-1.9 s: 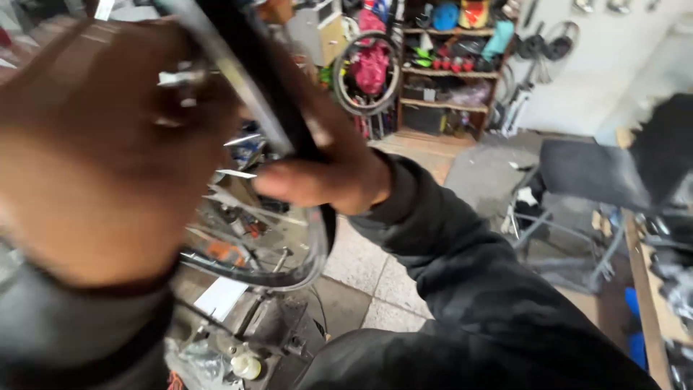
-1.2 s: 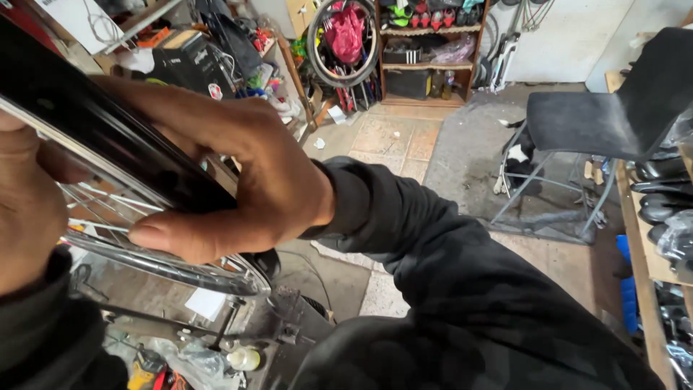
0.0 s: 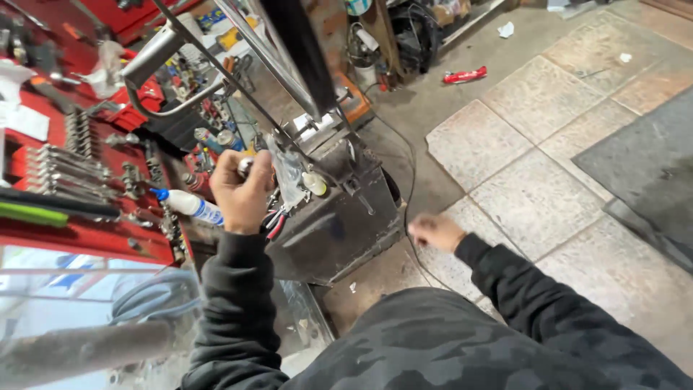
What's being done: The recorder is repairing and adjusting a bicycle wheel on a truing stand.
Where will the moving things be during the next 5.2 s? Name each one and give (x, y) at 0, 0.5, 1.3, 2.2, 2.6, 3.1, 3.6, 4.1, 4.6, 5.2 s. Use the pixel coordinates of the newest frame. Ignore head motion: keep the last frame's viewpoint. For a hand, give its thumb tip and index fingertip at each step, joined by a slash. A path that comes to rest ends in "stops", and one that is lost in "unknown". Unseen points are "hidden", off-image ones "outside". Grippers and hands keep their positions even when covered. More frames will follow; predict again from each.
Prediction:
round metal spoke wrench: (246, 166) (328, 234) (271, 227) (246, 118) (241, 120) (242, 136) hidden hidden hidden (229, 150)
left hand: (261, 155)/(254, 169) (347, 228)/(330, 241) (295, 220)/(277, 231) (263, 120)/(246, 121) (266, 118)/(258, 108) (272, 131)/(265, 131) (245, 107)/(264, 95) (276, 132)/(269, 115) (274, 129)/(267, 113) (249, 142)/(224, 150)
right hand: (409, 228)/(414, 236) (427, 284)/(432, 279) (404, 300)/(410, 292) (291, 123)/(286, 116) (288, 121)/(282, 118) (295, 132)/(285, 130) (304, 122)/(295, 129) (309, 147)/(299, 118) (301, 126)/(289, 128) (307, 104)/(297, 75)

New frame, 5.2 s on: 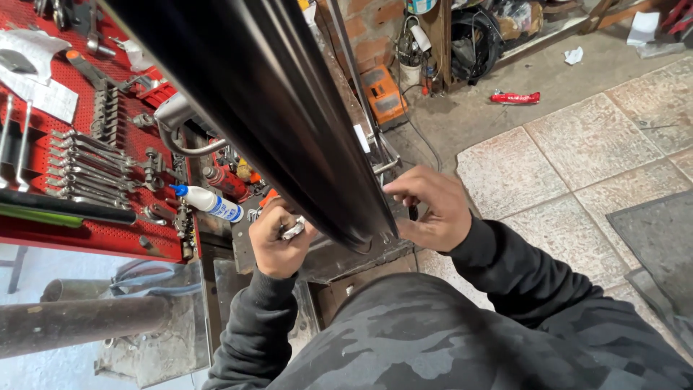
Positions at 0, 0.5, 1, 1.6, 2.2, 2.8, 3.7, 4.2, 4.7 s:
black-rimmed bicycle wheel: (276, 119) (271, 116) (268, 118) (258, 123) (400, 101) (431, 90) (155, 2) outside outside
round metal spoke wrench: (292, 229) (292, 233) (290, 235) (287, 238) (282, 240) (259, 259) outside hidden hidden
left hand: (313, 220)/(288, 229) (315, 226)/(287, 235) (309, 228)/(291, 234) (311, 229)/(304, 235) (308, 226)/(275, 242) (281, 245)/(257, 260) (237, 31)/outside unknown
right hand: (390, 218)/(389, 188) (386, 201)/(374, 168) (388, 222)/(381, 173) (384, 222)/(379, 187) (375, 183)/(369, 171) (334, 140)/(341, 133) (305, 197)/outside unknown

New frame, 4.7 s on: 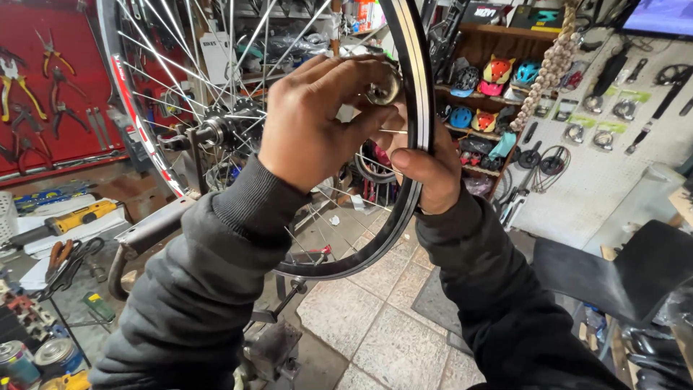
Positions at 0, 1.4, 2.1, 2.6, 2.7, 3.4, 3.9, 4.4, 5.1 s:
black-rimmed bicycle wheel: (260, 119) (350, 171) (293, 185) (179, 287) (199, 283) (231, 279) (231, 272) (258, 261) (238, 282)
round metal spoke wrench: (382, 86) (321, 120) (174, 291) outside outside outside outside outside outside
left hand: (389, 106)/(382, 74) (319, 119)/(328, 120) (222, 234)/(211, 228) outside outside outside outside outside outside
right hand: (403, 160)/(384, 96) (357, 184)/(376, 120) (346, 218)/(320, 191) (237, 310)/(226, 306) (226, 306)/(209, 299) (274, 316)/(264, 319) (292, 306)/(281, 314) (294, 218)/(277, 217) (282, 283)/(276, 291)

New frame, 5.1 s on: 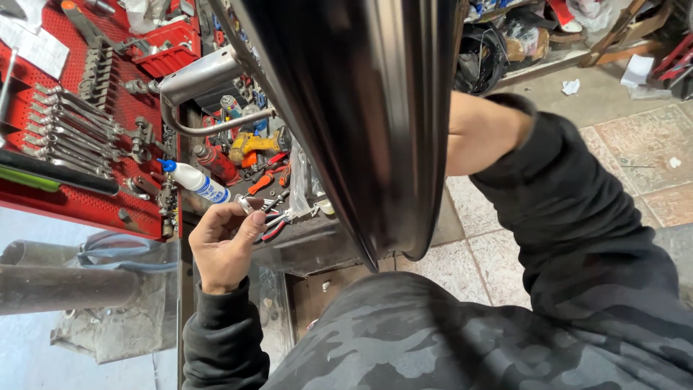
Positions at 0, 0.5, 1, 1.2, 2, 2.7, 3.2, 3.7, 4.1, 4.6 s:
black-rimmed bicycle wheel: (363, 125) (370, 126) (367, 126) (369, 126) (354, 131) (350, 132) (342, 131) (350, 133) (359, 132) (360, 130)
round metal spoke wrench: (245, 205) (249, 206) (253, 204) (259, 203) (264, 206) stops
left hand: (259, 215)/(250, 210) (263, 217)/(254, 213) (266, 215)/(258, 210) (271, 214)/(262, 210) (274, 216)/(266, 213) (277, 216)/(271, 211) stops
right hand: (410, 151)/(401, 156) (425, 88)/(405, 100) (430, 118)/(415, 133) (484, 97)/(473, 65) (418, 144)/(410, 151) (400, 142)/(384, 114) (404, 142)/(387, 122) (400, 147)/(382, 116) (407, 137)/(389, 98) (435, 98)/(406, 91)

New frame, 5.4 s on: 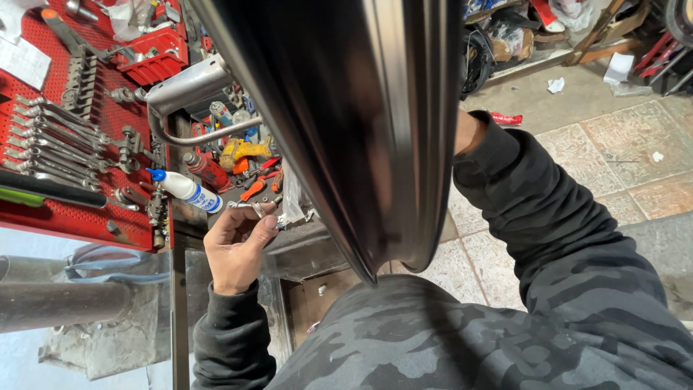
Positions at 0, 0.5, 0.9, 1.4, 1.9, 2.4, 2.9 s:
black-rimmed bicycle wheel: (355, 130) (336, 131) (353, 131) (330, 131) (322, 137) (322, 135) (337, 124)
right hand: (405, 130)/(381, 106) (388, 146)/(368, 122) (409, 147)/(381, 124) (417, 86)/(391, 96) (420, 119)/(389, 109) (413, 138)/(387, 129) (433, 65)/(423, 59)

